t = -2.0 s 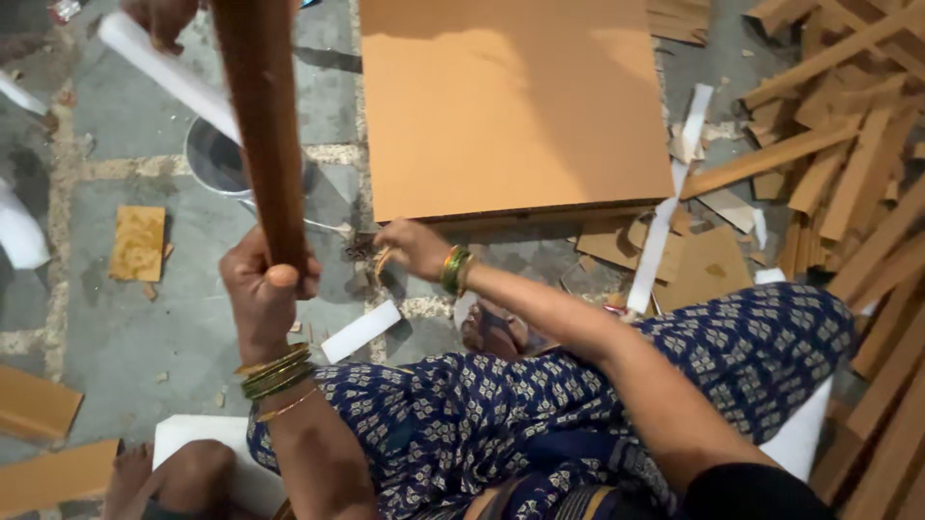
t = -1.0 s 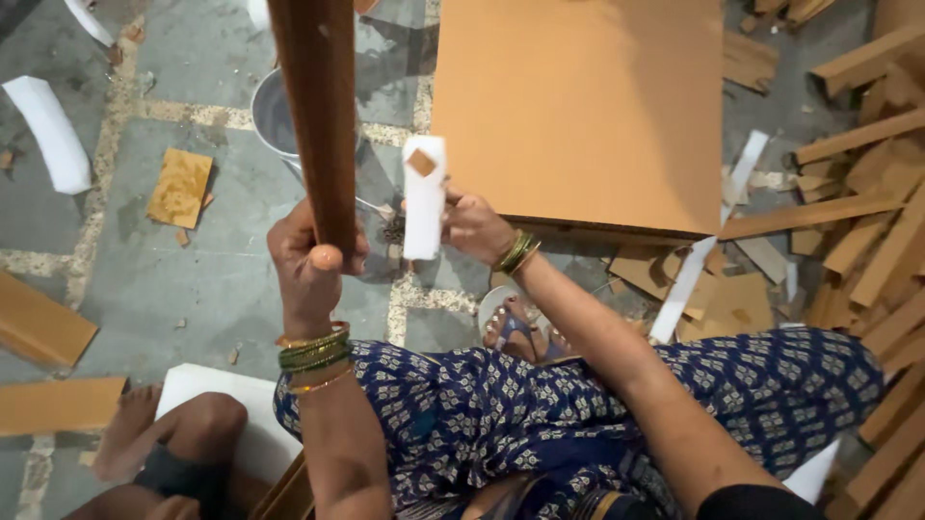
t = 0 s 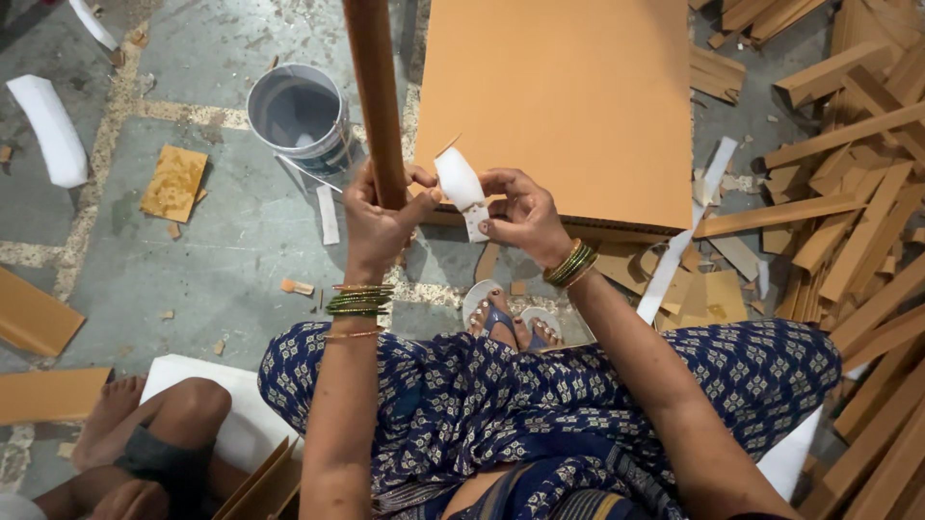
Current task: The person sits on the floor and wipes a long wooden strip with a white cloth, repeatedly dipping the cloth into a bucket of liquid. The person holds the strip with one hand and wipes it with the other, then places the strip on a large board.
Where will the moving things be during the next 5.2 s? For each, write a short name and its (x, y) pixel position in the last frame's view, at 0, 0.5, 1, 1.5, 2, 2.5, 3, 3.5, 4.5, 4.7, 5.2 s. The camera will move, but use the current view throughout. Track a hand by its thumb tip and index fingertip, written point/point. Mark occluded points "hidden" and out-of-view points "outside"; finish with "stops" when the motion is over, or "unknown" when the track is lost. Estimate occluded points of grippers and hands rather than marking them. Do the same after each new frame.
long brown strip: (374, 79) (409, 80) (563, 107) (606, 104) (632, 118) (576, 95) (450, 57) (324, 58) outside (227, 14) (210, 16)
white foam wiping piece: (461, 189) (487, 209) (617, 236) (700, 205) (748, 200) (686, 166) (544, 93) (401, 53) (316, 104) (323, 112) (343, 36)
left hand: (435, 192)/(410, 173) (444, 198)/(428, 175) (536, 232)/(529, 207) (569, 240)/(558, 212) (554, 250)/(547, 227) (520, 233)/(503, 221) (433, 212)/(412, 195) (379, 226)/(352, 210) (341, 254)/(338, 208) (337, 239)/(333, 199) (291, 221)/(333, 184)
right hand: (481, 223)/(480, 176) (506, 236)/(494, 194) (609, 254)/(579, 231) (661, 237)/(661, 206) (700, 233)/(695, 191) (698, 190)/(698, 155) (594, 153)/(563, 102) (422, 132)/(422, 86) (328, 142)/(309, 124) (350, 143)/(337, 124) (388, 104)/(364, 101)

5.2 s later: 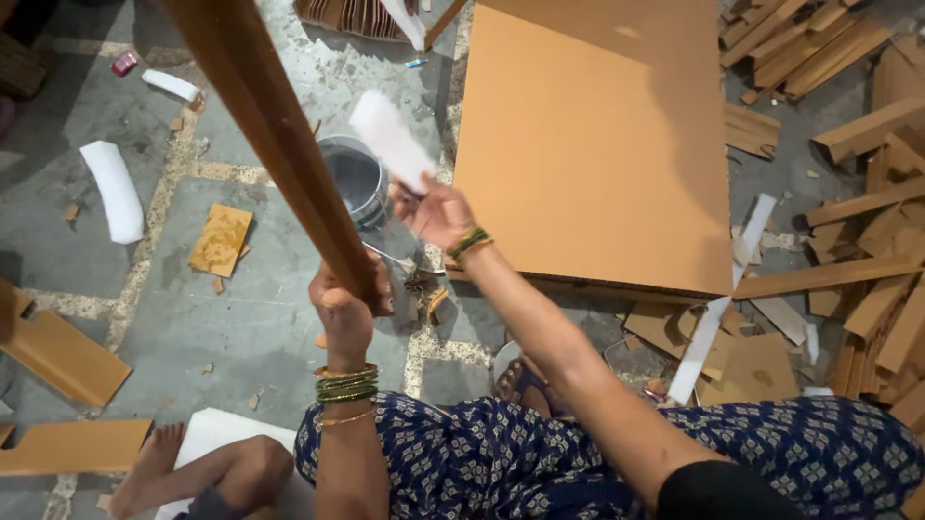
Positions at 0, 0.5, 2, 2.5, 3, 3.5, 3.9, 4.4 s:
long brown strip: (267, 116) (436, 136) (626, 161) (590, 148) (597, 145) (571, 139) (594, 158) (612, 168)
white foam wiping piece: (392, 140) (577, 170) hidden (657, 278) (652, 227) (684, 206) (623, 192) (707, 144)
left hand: (333, 304)/(372, 258) (423, 287)/(463, 275) (520, 349)/(522, 307) (513, 330)/(510, 299) (523, 334)/(504, 300) (523, 333)/(509, 287) (527, 352)/(518, 294) (525, 362)/(519, 301)
right hand: (424, 172)/(401, 168) (627, 204)/(651, 167) unknown

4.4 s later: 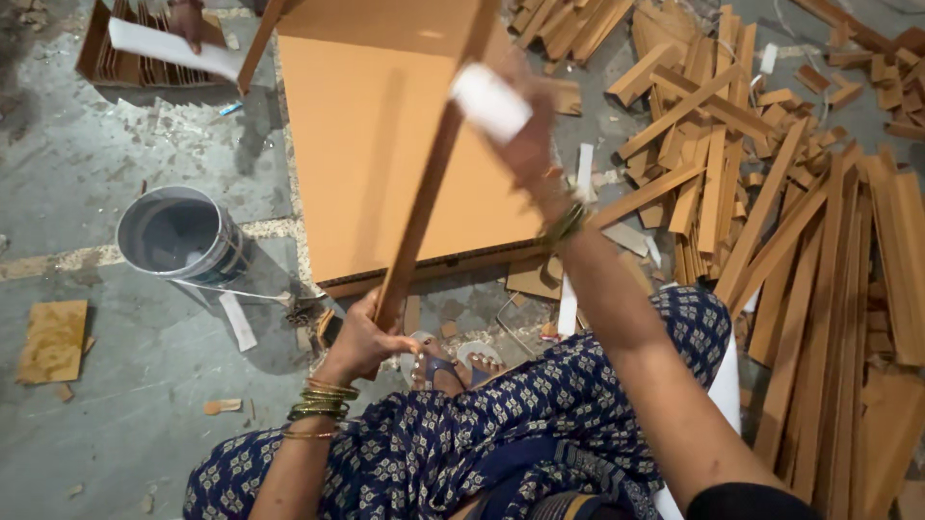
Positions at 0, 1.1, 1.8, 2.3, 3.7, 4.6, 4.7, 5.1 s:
long brown strip: (441, 147) (481, 166) (155, 199) (42, 216) (451, 133) (416, 148) (402, 145) (410, 145)
white foam wiping piece: (490, 101) (592, 29) (320, 268) (281, 325) (273, 343) stops
left hand: (421, 348)/(401, 294) (429, 371)/(418, 306) (274, 325)/(221, 293) (259, 347)/(199, 313) (378, 303)/(330, 289) (363, 299)/(326, 292) stops
right hand: (471, 110)/(485, 76) (584, 16)/outside (332, 273)/(328, 271) (277, 331)/(269, 323) (545, 229)/(546, 218) (519, 239)/(516, 233) (519, 241)/(515, 237) (510, 246)/(505, 242)

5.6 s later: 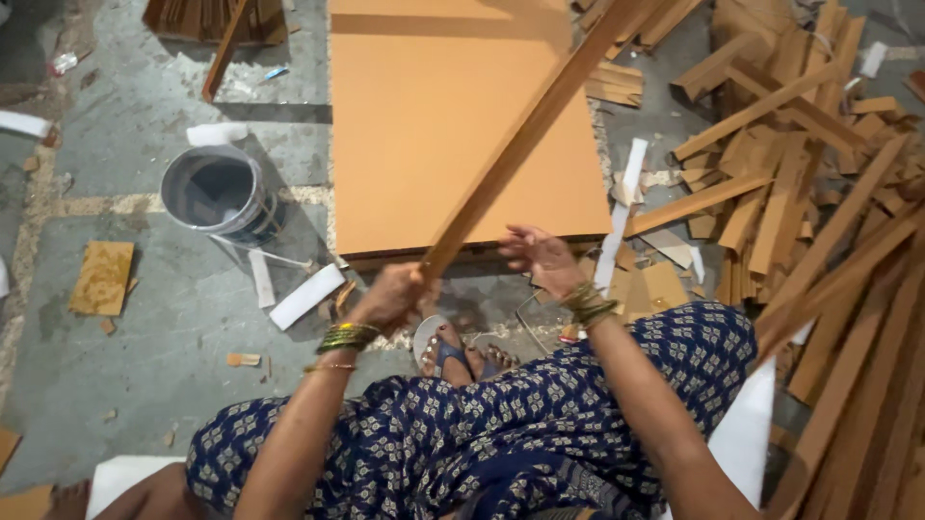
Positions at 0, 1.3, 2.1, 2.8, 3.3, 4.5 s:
long brown strip: (532, 127) (644, 130) (607, 116) (594, 128) (593, 127) (592, 140)
left hand: (426, 268)/(429, 283) (532, 224)/(518, 194) (531, 231)/(515, 206) stops
right hand: (526, 238)/(507, 228) (665, 129)/(632, 144) (598, 160)/(598, 156) (596, 160)/(586, 166) (603, 140)/(594, 148) (593, 136)/(584, 146)

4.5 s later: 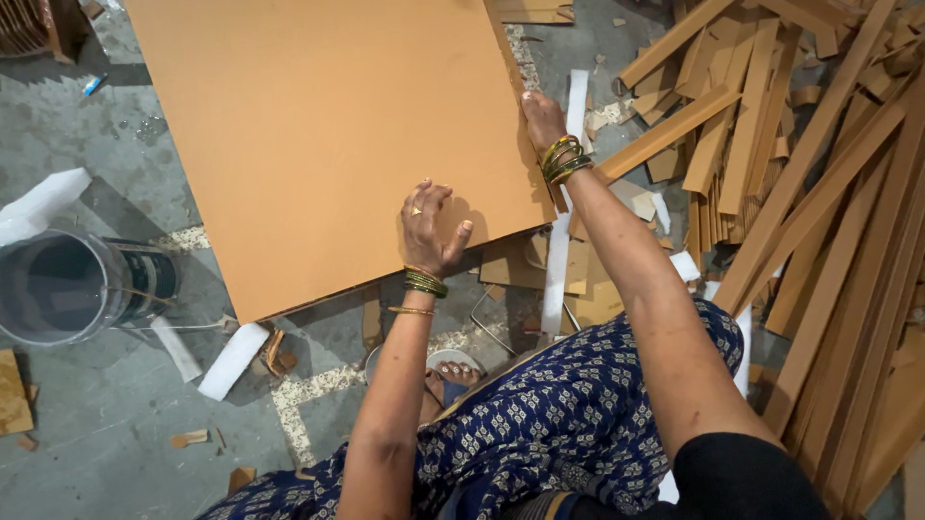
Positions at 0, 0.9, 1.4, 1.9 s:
long brown strip: (517, 79) outside (482, 14) hidden
left hand: (471, 219)/(448, 192) (437, 132)/(455, 69) (421, 57)/outside outside
right hand: (518, 76)/(510, 86) (732, 41)/outside outside (484, 156)/(572, 98)

